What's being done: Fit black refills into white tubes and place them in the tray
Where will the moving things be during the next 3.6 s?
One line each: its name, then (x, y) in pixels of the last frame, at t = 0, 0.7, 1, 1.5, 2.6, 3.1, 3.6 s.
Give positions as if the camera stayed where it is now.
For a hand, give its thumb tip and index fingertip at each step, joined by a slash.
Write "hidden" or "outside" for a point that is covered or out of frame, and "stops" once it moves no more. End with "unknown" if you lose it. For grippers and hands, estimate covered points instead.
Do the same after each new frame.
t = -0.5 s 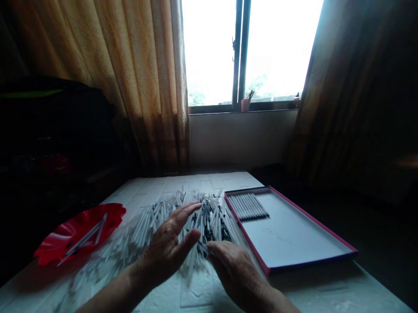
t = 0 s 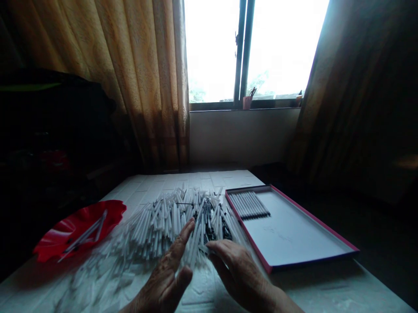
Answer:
left hand: (191, 272)/(193, 227) (203, 272)/(203, 231) (203, 262)/(203, 227) (199, 248)/(197, 221) (196, 256)/(200, 248) unknown
right hand: (211, 254)/(204, 251) (218, 237)/(214, 240) (216, 244)/(214, 249) (213, 233)/(207, 236) (207, 250)/(202, 245) (204, 258)/(199, 244) (212, 239)/(206, 235)

